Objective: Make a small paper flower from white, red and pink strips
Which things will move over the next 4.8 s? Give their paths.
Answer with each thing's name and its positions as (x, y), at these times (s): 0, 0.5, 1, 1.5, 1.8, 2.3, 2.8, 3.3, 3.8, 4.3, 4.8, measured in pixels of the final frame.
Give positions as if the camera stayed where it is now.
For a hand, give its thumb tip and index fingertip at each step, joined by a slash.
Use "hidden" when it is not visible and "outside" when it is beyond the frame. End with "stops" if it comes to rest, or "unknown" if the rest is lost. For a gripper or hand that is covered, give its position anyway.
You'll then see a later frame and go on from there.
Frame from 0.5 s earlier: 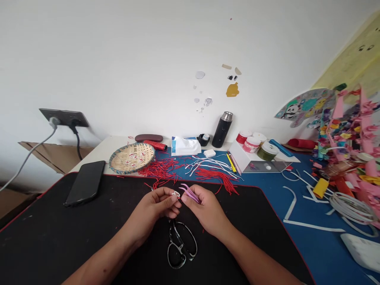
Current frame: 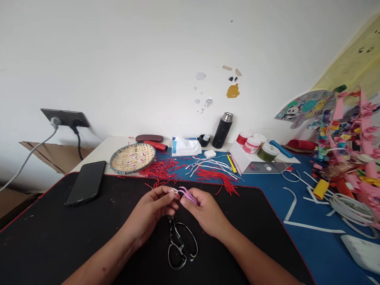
pink curved tweezers: (189, 196) (190, 194) (191, 192) (190, 189) (190, 187) (193, 190) (187, 198) (187, 194) (188, 187) (187, 185) (186, 189)
right hand: (181, 198)/(185, 205) (179, 197)/(183, 206) (183, 192)/(184, 203) (186, 189)/(181, 199) (187, 187)/(183, 198) (184, 192)/(187, 202) (177, 200)/(181, 209) (178, 197)/(178, 201) (187, 187)/(178, 190) (187, 186)/(180, 190) (186, 188)/(180, 196)

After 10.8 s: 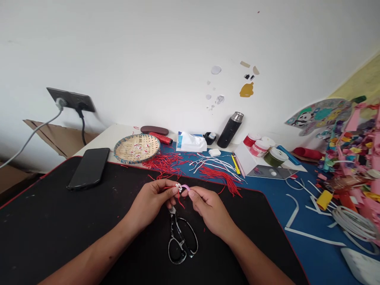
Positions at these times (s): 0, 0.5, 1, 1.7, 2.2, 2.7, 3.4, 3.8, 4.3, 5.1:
right hand: (189, 190)/(180, 195) (188, 191)/(180, 199) (188, 191)/(181, 202) (187, 193)/(180, 203) (186, 194)/(180, 204) (185, 194)/(179, 204) (185, 192)/(179, 202) (184, 193)/(178, 201) (185, 191)/(179, 199) (192, 183)/(184, 190)

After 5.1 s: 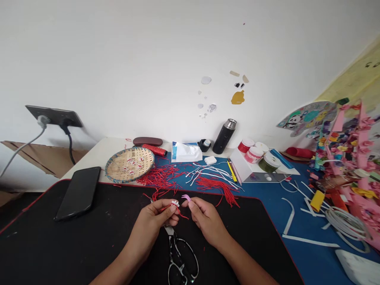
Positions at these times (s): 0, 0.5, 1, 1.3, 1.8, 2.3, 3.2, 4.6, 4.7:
pink curved tweezers: (189, 199) (188, 202) (185, 206) stops
right hand: (189, 201)/(182, 206) (188, 203)/(181, 209) (185, 208)/(177, 213) stops

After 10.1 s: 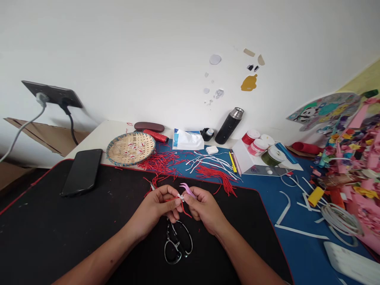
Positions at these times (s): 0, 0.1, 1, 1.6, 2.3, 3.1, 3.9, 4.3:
small white and red strip flower: (181, 199) (181, 199) (182, 200) (182, 202) (181, 200) (173, 188) (175, 190) (176, 190)
left hand: (185, 199)/(180, 199) (185, 199)/(179, 199) (186, 202)/(179, 202) (186, 203)/(179, 202) (187, 202)/(179, 202) (178, 190)/(171, 190) (180, 192)/(173, 192) (180, 192)/(174, 192)

